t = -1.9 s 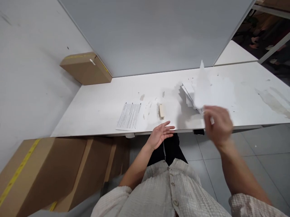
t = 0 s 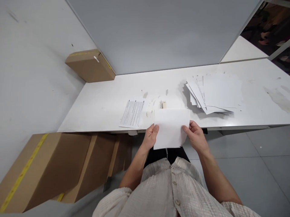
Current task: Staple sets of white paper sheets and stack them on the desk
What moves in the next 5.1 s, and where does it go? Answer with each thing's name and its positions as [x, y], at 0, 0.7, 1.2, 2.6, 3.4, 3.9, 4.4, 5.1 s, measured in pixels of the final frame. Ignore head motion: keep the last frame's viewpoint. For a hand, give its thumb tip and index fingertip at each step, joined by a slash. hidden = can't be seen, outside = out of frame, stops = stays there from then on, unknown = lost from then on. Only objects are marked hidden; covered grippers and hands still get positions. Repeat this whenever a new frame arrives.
blank white paper set: [171, 128] [170, 116] [178, 141] [179, 134] [165, 138] [148, 124] [135, 113] [132, 115]
white paper set with printed table: hidden hidden hidden hidden hidden hidden [224, 91] [218, 97]
left hand: [158, 125]/[163, 125] [155, 119]/[158, 113] [161, 129]/[162, 128] [158, 119]/[165, 113] [153, 138]/[155, 138] unknown
right hand: [184, 125]/[183, 122] [182, 118]/[181, 116] [186, 134]/[185, 133] [186, 128]/[187, 127] [176, 134]/[175, 132] [189, 129]/[188, 127] [211, 106]/[211, 99] [226, 105]/[222, 101]

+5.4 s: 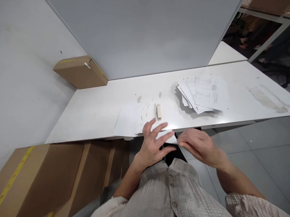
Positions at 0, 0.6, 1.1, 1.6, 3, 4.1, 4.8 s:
white paper set with printed table: [167, 136] [164, 136] [161, 112] [160, 115] [159, 117] [174, 137] [174, 137]
left hand: [173, 147]/[173, 134] [155, 131]/[157, 130] [145, 120]/[146, 117] [149, 121]/[149, 114] [148, 121]/[149, 117] [154, 122]/[160, 115] [154, 122]/[159, 115]
right hand: [181, 144]/[179, 145] [188, 124]/[185, 120] [174, 114]/[173, 110] [170, 117]/[169, 113] [172, 122]/[170, 119] [180, 131]/[179, 130] [180, 131]/[179, 131]

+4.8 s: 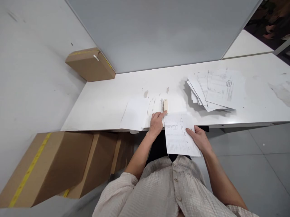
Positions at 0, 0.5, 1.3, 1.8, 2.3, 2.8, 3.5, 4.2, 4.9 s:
white paper set with printed table: [180, 134] [169, 135] [137, 114] [134, 111] [132, 113] stops
white paper set with round logo: [222, 87] [222, 87] [222, 87] [222, 87] [222, 87] [223, 86] [223, 87] [188, 118] [177, 134]
left hand: [160, 117]/[166, 111] [157, 133]/[159, 130] [137, 113]/[131, 105] [144, 115]/[141, 107] [149, 122]/[145, 115] [154, 126]/[154, 119] [160, 130]/[160, 123] [178, 120]/[177, 122] [165, 128]/[166, 133]
right hand: [187, 128]/[185, 128] [179, 129]/[178, 126] [192, 131]/[191, 130] [216, 105]/[217, 101] [214, 100]/[211, 102] [209, 101]/[208, 100] [214, 98]/[212, 97] [203, 123]/[203, 122] [188, 134]/[187, 133]

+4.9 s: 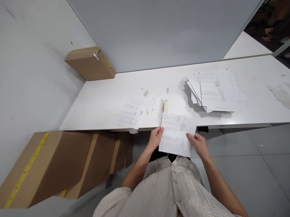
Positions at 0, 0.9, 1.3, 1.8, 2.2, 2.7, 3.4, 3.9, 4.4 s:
white paper set with round logo: [177, 134] [176, 111] [173, 114] [176, 137] [180, 138] [180, 133] [180, 136] [154, 126] [131, 112]
left hand: [165, 128]/[165, 133] [157, 118]/[159, 115] [158, 119]/[160, 117] [161, 132]/[164, 134] [159, 121]/[161, 116] [160, 117]/[165, 111] [160, 118]/[163, 111] [145, 125]/[145, 123] [126, 110]/[120, 104]
right hand: [188, 134]/[186, 133] [187, 115]/[187, 113] [183, 117]/[182, 114] [186, 133]/[186, 133] [187, 133]/[186, 132] [187, 130]/[185, 129] [188, 132]/[186, 131] [169, 128]/[167, 126] [190, 131]/[189, 129]

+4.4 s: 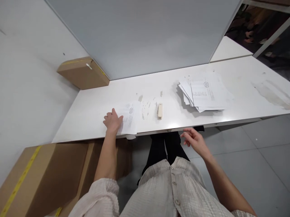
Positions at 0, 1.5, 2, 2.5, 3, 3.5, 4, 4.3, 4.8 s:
white paper set with round logo: [206, 92] [166, 130] [171, 119] [167, 117] [168, 139] [173, 140] [173, 137] [173, 137] [176, 141]
left hand: [122, 116]/[115, 110] [159, 128]/[161, 126] [157, 125]/[158, 121] [154, 120]/[155, 115] [157, 133]/[159, 133] [155, 126]/[155, 126] [154, 121]/[160, 114] [154, 121]/[160, 115] [153, 125]/[153, 118]
right hand: [185, 132]/[184, 130] [174, 144]/[173, 137] [182, 120]/[181, 115] [175, 116]/[174, 113] [177, 132]/[176, 131] [180, 130]/[178, 129] [180, 129]/[179, 127] [180, 128]/[179, 127] [183, 133]/[182, 130]

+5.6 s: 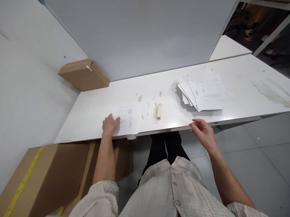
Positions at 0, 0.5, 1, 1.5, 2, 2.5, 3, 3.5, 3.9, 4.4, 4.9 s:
white paper set with blank back: [210, 92] [209, 91] [189, 111] [165, 128] [166, 131] [168, 128] [167, 128] [165, 117] [165, 116] [166, 138] [164, 144]
left hand: [119, 117]/[114, 116] [131, 123]/[127, 118] [159, 129]/[164, 124] [154, 126]/[154, 121] [155, 129]/[157, 129] [149, 124]/[152, 124] [152, 125]/[158, 124] [151, 119]/[153, 114] [150, 119]/[153, 113] [149, 121]/[151, 119] [150, 123]/[151, 124]
right hand: [192, 123]/[192, 120] [208, 109]/[204, 107] [199, 119]/[199, 120] [187, 139]/[185, 133] [178, 128]/[178, 129] [187, 126]/[187, 129] [179, 123]/[181, 116] [175, 114]/[176, 110] [175, 116]/[175, 111] [176, 129]/[176, 129] [173, 133]/[171, 131]

